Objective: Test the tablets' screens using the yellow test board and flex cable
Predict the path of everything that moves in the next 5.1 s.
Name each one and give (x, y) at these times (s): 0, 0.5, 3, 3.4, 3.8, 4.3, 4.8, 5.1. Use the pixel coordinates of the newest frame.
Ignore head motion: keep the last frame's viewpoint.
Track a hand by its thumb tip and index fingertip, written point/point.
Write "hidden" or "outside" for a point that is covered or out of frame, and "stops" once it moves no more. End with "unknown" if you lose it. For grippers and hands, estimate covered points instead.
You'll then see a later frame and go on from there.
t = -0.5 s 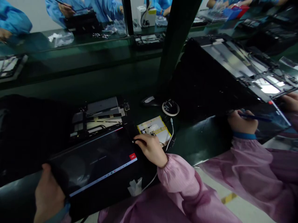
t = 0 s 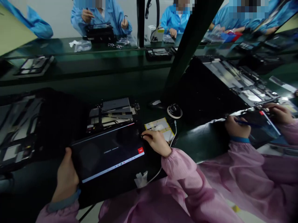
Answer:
black tablet screen assembly: hidden (113, 148) hidden hidden (112, 148) (111, 149) (109, 149) (106, 148)
white cable: (157, 173) (157, 173) (164, 165) (159, 175) (156, 178) (158, 177) (155, 174) (155, 173)
black cable with plug: (143, 136) (150, 130) (176, 145) stops

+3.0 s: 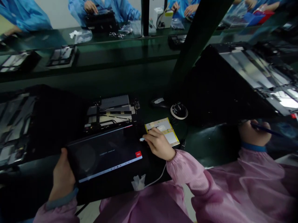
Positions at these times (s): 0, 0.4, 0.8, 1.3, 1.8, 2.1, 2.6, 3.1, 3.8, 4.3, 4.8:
black tablet screen assembly: hidden hidden (115, 144) (115, 144) (115, 143) (111, 143) (118, 140) (116, 141) (108, 143) (114, 141) (114, 142)
white cable: (161, 175) (159, 177) (159, 176) (160, 174) (158, 172) (159, 172) (160, 170) (161, 169) hidden hidden (164, 178)
clear protective film: hidden hidden hidden hidden hidden hidden hidden hidden (99, 145) (97, 179) outside
right hand: (145, 138)/(141, 139) (143, 140)/(139, 137) (142, 138)/(139, 136) (144, 138)/(142, 136) (144, 135)/(142, 134) (142, 135)/(140, 134) (144, 135)/(141, 133) (146, 133)/(145, 134) (73, 133)/(79, 130) (111, 164)/(111, 168) outside

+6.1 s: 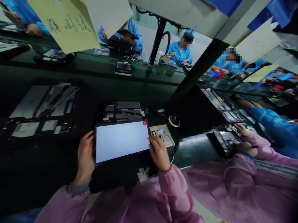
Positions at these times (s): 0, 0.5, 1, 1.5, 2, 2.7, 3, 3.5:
left hand: (89, 138)/(92, 132) (91, 138)/(92, 132) (96, 148)/(87, 138) (162, 162)/(163, 158) (162, 160)/(163, 161) (159, 138)/(156, 137) (153, 139)/(154, 136) (151, 138)/(154, 137)
right hand: (151, 144)/(147, 138) (162, 132)/(160, 130) (168, 136)/(164, 132) (167, 159)/(163, 156) (168, 159)/(164, 158) (172, 138)/(166, 137) (156, 136)/(155, 136) (154, 137)/(154, 135)

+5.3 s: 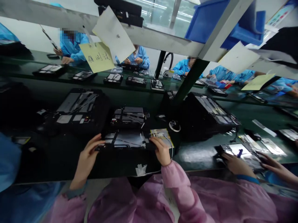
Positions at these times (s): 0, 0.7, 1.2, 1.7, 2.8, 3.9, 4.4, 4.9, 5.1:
black tablet screen assembly: (126, 140) (127, 153) (126, 116) (125, 94) (109, 92) stops
black tablet screen assembly: (129, 116) (129, 116) (132, 113) (134, 116) (120, 150) (122, 150) (116, 161) (122, 152) (121, 152)
left hand: (99, 149)/(103, 143) (106, 149)/(106, 145) (122, 120)/(118, 111) (122, 123)/(116, 115) (109, 165)/(105, 151) (102, 169)/(101, 158) (76, 159)/(77, 157) unknown
right hand: (158, 144)/(149, 138) (154, 149)/(153, 139) unknown

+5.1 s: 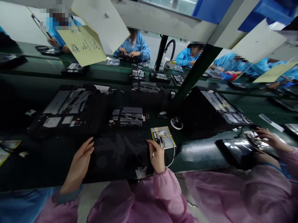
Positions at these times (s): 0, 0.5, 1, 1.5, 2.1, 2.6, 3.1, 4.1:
black tablet screen assembly: (119, 154) (118, 155) (120, 146) stops
left hand: (94, 146)/(94, 139) (100, 172)/(101, 157) (137, 145)/(139, 141) (158, 141)/(158, 141) (152, 140)/(152, 141) stops
right hand: (151, 144)/(146, 141) (150, 150)/(144, 143) (162, 139)/(160, 138) (166, 139)/(163, 140) (163, 138)/(161, 137) (159, 140)/(155, 138) (159, 140)/(155, 139) (155, 143)/(153, 142)

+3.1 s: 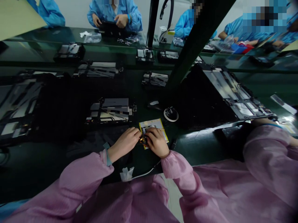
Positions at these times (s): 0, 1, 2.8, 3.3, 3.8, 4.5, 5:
black tablet screen assembly: (101, 144) (101, 144) (101, 144) (110, 144) (115, 149) (106, 147) (106, 147)
black cable with plug: (173, 145) (173, 145) hidden hidden hidden (163, 153) (191, 146)
left hand: (139, 138)/(139, 138) (140, 138)/(142, 138) outside (69, 162)/(64, 151) (84, 157)/(75, 149) (156, 145)/(158, 143) (149, 146)/(151, 142)
right hand: (148, 137)/(144, 135) (144, 141)/(142, 139) (54, 106)/(56, 106) unknown

